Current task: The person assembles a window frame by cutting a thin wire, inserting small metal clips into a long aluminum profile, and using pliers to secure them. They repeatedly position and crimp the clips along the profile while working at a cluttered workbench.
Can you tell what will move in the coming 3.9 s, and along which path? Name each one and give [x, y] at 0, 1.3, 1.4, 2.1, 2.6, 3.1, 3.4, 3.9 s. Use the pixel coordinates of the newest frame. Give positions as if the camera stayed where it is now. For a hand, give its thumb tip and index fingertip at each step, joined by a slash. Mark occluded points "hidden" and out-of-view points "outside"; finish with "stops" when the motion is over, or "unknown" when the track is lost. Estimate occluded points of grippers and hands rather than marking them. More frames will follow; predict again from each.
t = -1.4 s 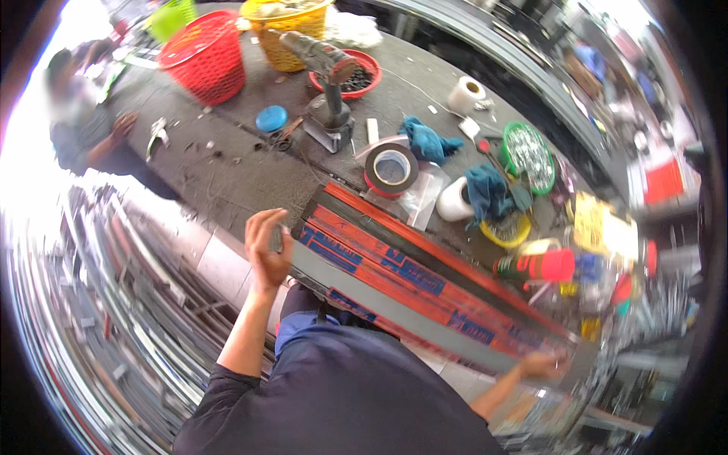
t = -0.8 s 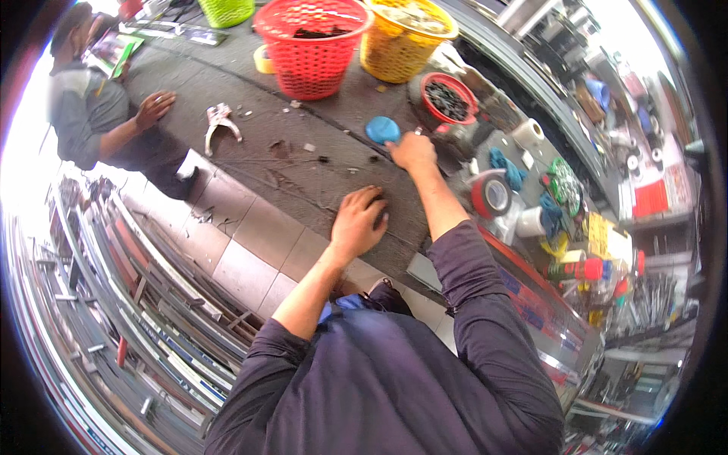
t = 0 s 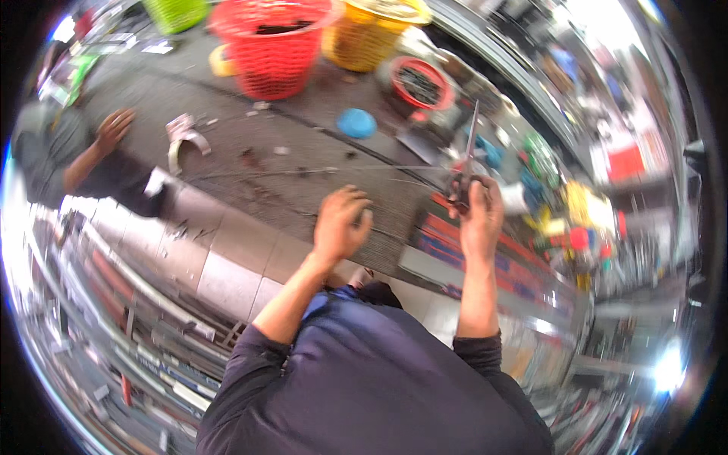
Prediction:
black-handled scissors: [466, 171] [458, 287] [448, 291] [465, 261] [438, 278] [432, 243] [450, 241] [472, 232]
thin gray cord: [307, 171] [307, 171] [307, 171] [307, 171] [307, 171] [413, 179] [420, 182] [427, 179]
left hand: [366, 215]/[366, 202] [407, 208]/[408, 200] [403, 207]/[405, 200] [430, 216]/[430, 202] [444, 206]/[438, 194] [455, 201]/[456, 190] [467, 201]/[467, 188] [471, 200]/[470, 185]
right hand: [476, 186]/[470, 177] [449, 312]/[452, 301] [443, 317]/[440, 314] [441, 297]/[440, 274] [411, 314]/[413, 303] [410, 266]/[413, 261] [426, 266]/[424, 263] [452, 258]/[441, 264]

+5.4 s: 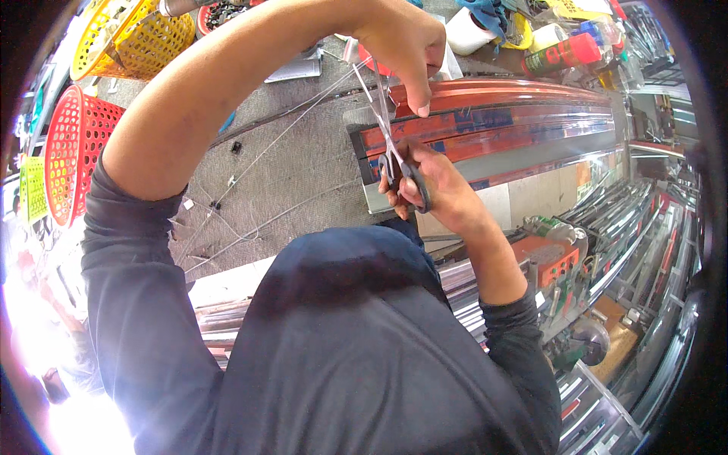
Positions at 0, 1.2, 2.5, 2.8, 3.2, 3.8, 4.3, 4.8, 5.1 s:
black-handled scissors: [390, 144] [391, 146] [372, 161] [395, 234] [437, 63] [392, 41] stops
thin gray cord: [318, 98] [317, 105] [321, 123] [316, 115] [386, 126] [389, 129] [302, 110] [171, 172] [175, 171]
left hand: [416, 114]/[397, 90] [418, 112]/[386, 74] [407, 130]/[380, 93] [389, 123]/[372, 98] [379, 119]/[366, 103] [387, 117]/[371, 102] [252, 135]/[252, 139] [147, 218]/[145, 216] [148, 203]/[140, 198]
right hand: [394, 182]/[388, 171] [377, 171]/[389, 174] [359, 185]/[374, 193] [407, 246]/[413, 229] [434, 73]/[451, 71] [390, 113]/[393, 97] [402, 86]/[402, 72] [397, 90]/[392, 79] [390, 98]/[395, 82]

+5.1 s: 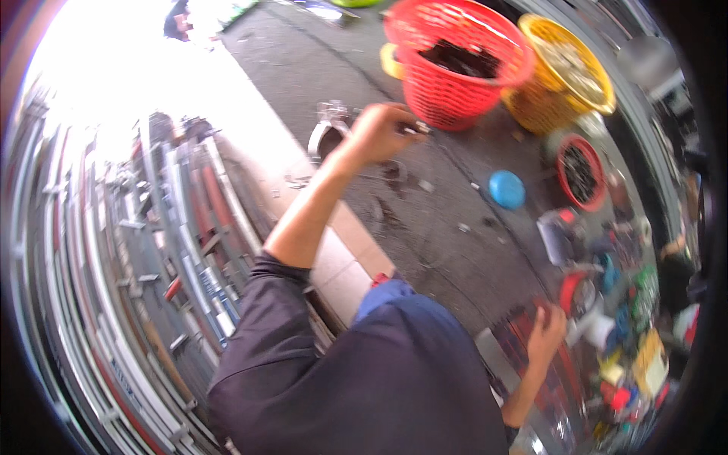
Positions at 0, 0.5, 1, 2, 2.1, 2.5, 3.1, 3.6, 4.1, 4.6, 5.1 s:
long orange aluminum profile: [565, 364] [563, 377] [561, 373] [555, 360] [557, 349] stops
silver pliers: [330, 125] [330, 125] [327, 117] [352, 132] stops
thin gray cord: [461, 168] [423, 216] stops
left hand: [419, 140]/[419, 128] [407, 140]/[410, 127] [343, 132]/[315, 113] [492, 306]/[510, 300] [496, 318]/[518, 313] [502, 315]/[523, 310] [506, 271]/[502, 238] [484, 255]/[469, 228] [481, 264]/[468, 228] [484, 258]/[476, 229] [491, 268]/[486, 232]
right hand: [542, 309]/[551, 305] [531, 312]/[549, 302] [529, 312]/[547, 303] [523, 298]/[541, 293] [528, 304]/[543, 297] [536, 376]/[538, 372] [571, 410]/[572, 409] [565, 410]/[564, 410] [564, 407]/[562, 408] [563, 403]/[561, 405] [590, 415]/[593, 413]

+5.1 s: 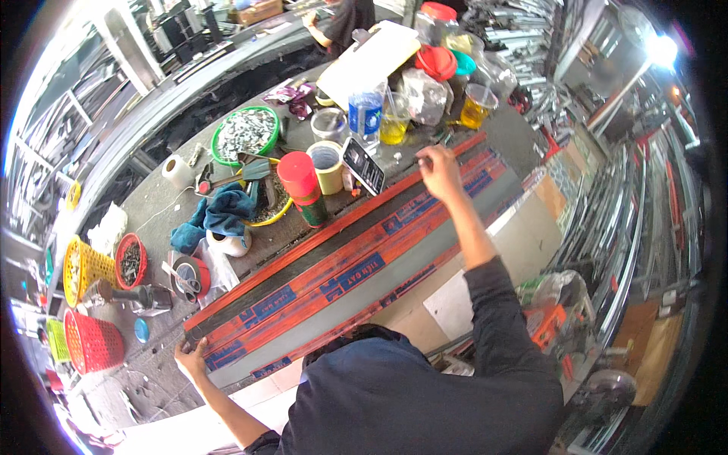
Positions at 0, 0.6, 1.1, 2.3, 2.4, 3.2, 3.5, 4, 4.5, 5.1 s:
long orange aluminum profile: [341, 223] [341, 223] [344, 222] [326, 234] [324, 241] [323, 250] [318, 254] [307, 261] [275, 288] [300, 272]
green-handled metal snips: hidden hidden [485, 148] [209, 380] [203, 382] [201, 381] [199, 384] [203, 379] [203, 381] [206, 394]
left hand: [204, 339]/[182, 337] [229, 386]/[223, 382] [214, 309]/[203, 301] [240, 332]/[234, 302] [243, 337]/[241, 306] [248, 340]/[248, 311] [250, 338]/[247, 312] [252, 335]/[250, 308] [258, 326]/[255, 299] [252, 335]/[251, 311]
right hand: [422, 160]/[420, 155] [451, 135]/[440, 126] [472, 159]/[480, 147] [192, 397]/[200, 396] [186, 396]/[188, 394] [183, 392]/[182, 388] [183, 395]/[183, 394] [179, 384]/[181, 385] [179, 383]/[182, 393] [184, 403]/[192, 405]

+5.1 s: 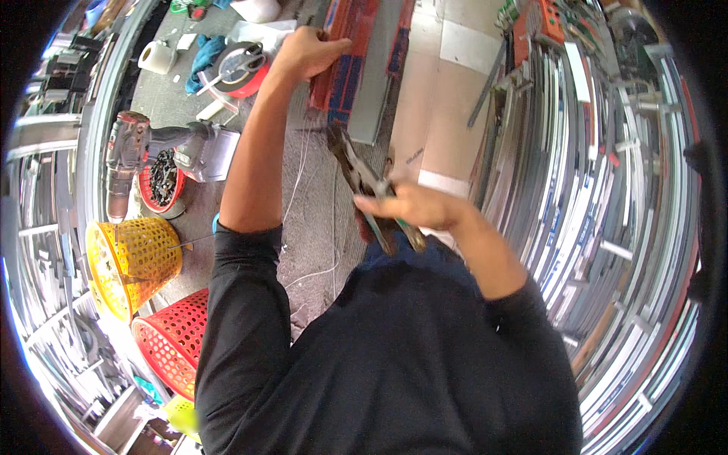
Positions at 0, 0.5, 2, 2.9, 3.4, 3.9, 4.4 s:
long orange aluminum profile: [334, 18] outside outside outside outside stops
green-handled metal snips: [364, 182] [403, 72] hidden hidden hidden [254, 32] [254, 32]
thin gray cord: [299, 176] [299, 176] [299, 176] [288, 293] [174, 355] [80, 301] [174, 311]
small black plastic clip: hidden hidden hidden [273, 348] [192, 335] [185, 217] [231, 160]
left hand: [349, 47]/[326, 52] [332, 70]/[309, 64] [295, 274]/[283, 285] [273, 346]/[271, 349] [207, 334]/[205, 342] [162, 349]/[170, 367] [260, 454]/outside
right hand: [354, 206]/[363, 224] [410, 104]/[427, 109] [296, 26]/[281, 27] [307, 32]/[293, 31] [267, 101]/[227, 104] [201, 239]/[201, 235] [243, 168]/[235, 172]

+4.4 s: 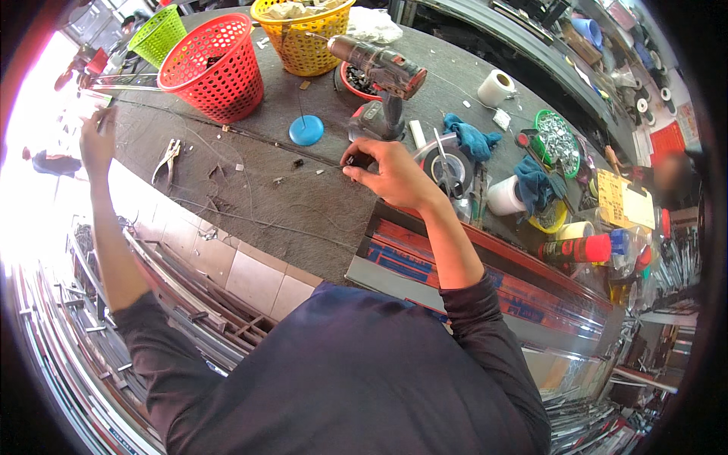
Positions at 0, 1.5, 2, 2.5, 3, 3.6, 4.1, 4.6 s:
thin gray cord: [227, 138] [345, 187] [355, 191] [367, 204] [364, 206] [381, 197] [395, 197] [401, 197]
small black plastic clip: [358, 162] [375, 195] [381, 194] [388, 197] [381, 197] [381, 203] [387, 203] [391, 201]
left hand: [109, 114]/[106, 110] [335, 179]/[330, 182] [332, 185]/[326, 178] [381, 193]/[377, 189] [374, 192]/[372, 188] [397, 168]/[403, 170] [407, 167]/[413, 175] [412, 165]/[418, 171]
right hand: [348, 172]/[348, 163] [370, 203]/[372, 190] [375, 203]/[379, 188] [384, 198]/[387, 188] [377, 201]/[384, 185] [399, 215]/[408, 204] [405, 214]/[413, 201] [407, 214]/[417, 202]

